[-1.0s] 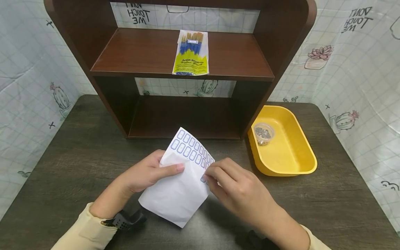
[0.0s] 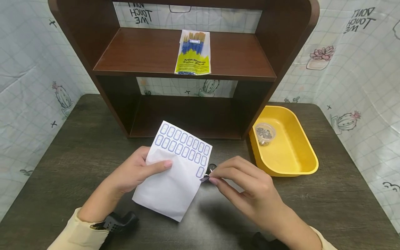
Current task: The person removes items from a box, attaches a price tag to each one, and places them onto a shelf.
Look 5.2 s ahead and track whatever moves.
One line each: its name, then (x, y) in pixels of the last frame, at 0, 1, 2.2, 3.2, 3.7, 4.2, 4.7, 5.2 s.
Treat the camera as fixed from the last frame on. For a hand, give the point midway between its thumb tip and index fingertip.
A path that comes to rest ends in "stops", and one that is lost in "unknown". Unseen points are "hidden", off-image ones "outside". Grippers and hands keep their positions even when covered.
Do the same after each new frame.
white sheet of price stickers: (173, 171) (159, 180) stops
small blue-bordered price sticker: (205, 178) (217, 180) (217, 182) (214, 185) (211, 184) stops
small blue-bordered price sticker: (200, 172) (182, 173) (180, 175) hidden hidden hidden hidden hidden
left hand: (183, 161) (168, 160) (166, 158) (216, 174) stops
right hand: (218, 181) (231, 185) (229, 185) (225, 187) stops

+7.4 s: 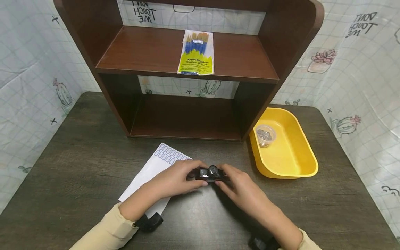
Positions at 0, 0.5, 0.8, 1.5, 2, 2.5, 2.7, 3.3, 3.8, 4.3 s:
black ink bottle: (211, 174) (211, 175) (211, 174) (211, 174) (206, 166) (186, 143) (179, 135) (167, 124) (164, 124) (164, 125)
small blue-bordered price sticker: (211, 181) (211, 180) (211, 180) (210, 179) (206, 172) (186, 146) (179, 138) (166, 129) stops
left hand: (214, 176) (158, 128) (125, 109) (125, 101) stops
right hand: (222, 177) (222, 177) (222, 177) (222, 176) (217, 169) (199, 143) (191, 134) (179, 123) (176, 124) (177, 125)

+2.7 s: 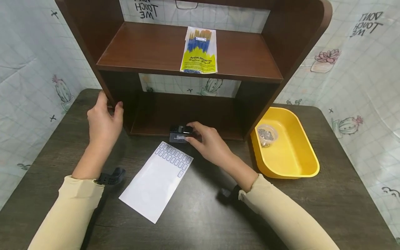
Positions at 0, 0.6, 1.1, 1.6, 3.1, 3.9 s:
black ink bottle: (181, 134) (168, 122) (165, 123) stops
small blue-bordered price sticker: (181, 138) (168, 127) stops
right hand: (193, 134) (180, 122) (177, 123) (178, 124) (259, 136) (278, 121)

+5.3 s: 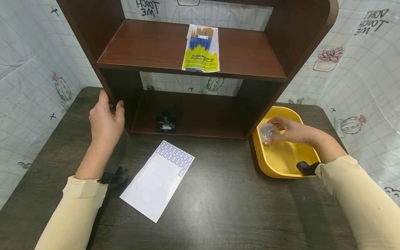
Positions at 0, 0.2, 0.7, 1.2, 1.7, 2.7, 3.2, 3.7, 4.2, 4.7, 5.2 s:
clear round tub of metal pins: (269, 133) (270, 132) (278, 127) (281, 131) (265, 148) (223, 167) (210, 170) stops
left hand: (125, 98) (125, 98) (126, 98) (126, 98) (126, 98) (126, 98) (125, 98) (125, 98) (127, 100) (137, 137) (166, 158)
right hand: (273, 133) (276, 130) (283, 125) (285, 130) (268, 149) (227, 167) (214, 170) stops

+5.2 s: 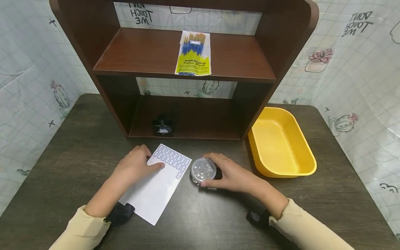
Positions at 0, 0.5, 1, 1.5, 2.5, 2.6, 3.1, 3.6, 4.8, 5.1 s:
white sheet of price stickers: (156, 184) (155, 185) (154, 182) (160, 167) (168, 173) (168, 173) (170, 176) (174, 172) (176, 177) (177, 179)
small blue-bordered price sticker: (179, 176) (179, 176) (178, 177) (183, 164) (194, 175) (194, 175) (196, 179) (200, 171) (201, 173) (201, 174)
left hand: (163, 160) (165, 162) (166, 157) (166, 145) (180, 168) (180, 168) (181, 170) (183, 164) (184, 169) (184, 169)
right hand: (208, 171) (208, 171) (207, 171) (210, 153) (214, 162) (213, 163) (216, 158) (205, 171) stops

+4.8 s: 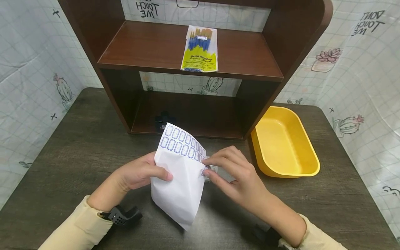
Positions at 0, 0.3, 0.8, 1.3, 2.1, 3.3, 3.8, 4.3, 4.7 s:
white sheet of price stickers: (179, 174) (180, 176) (180, 174) (171, 172) (151, 180) (148, 182) stops
small blue-bordered price sticker: (205, 172) (206, 172) (205, 173) (207, 170) (213, 170) (216, 178) (215, 182) (212, 186) (210, 186)
left hand: (187, 166) (187, 167) (188, 161) (180, 157) (164, 164) (155, 155) (189, 160) (209, 166) (210, 166)
right hand: (210, 170) (211, 171) (212, 172) (216, 172) (224, 174) (227, 181) (227, 184) (223, 188) (221, 188)

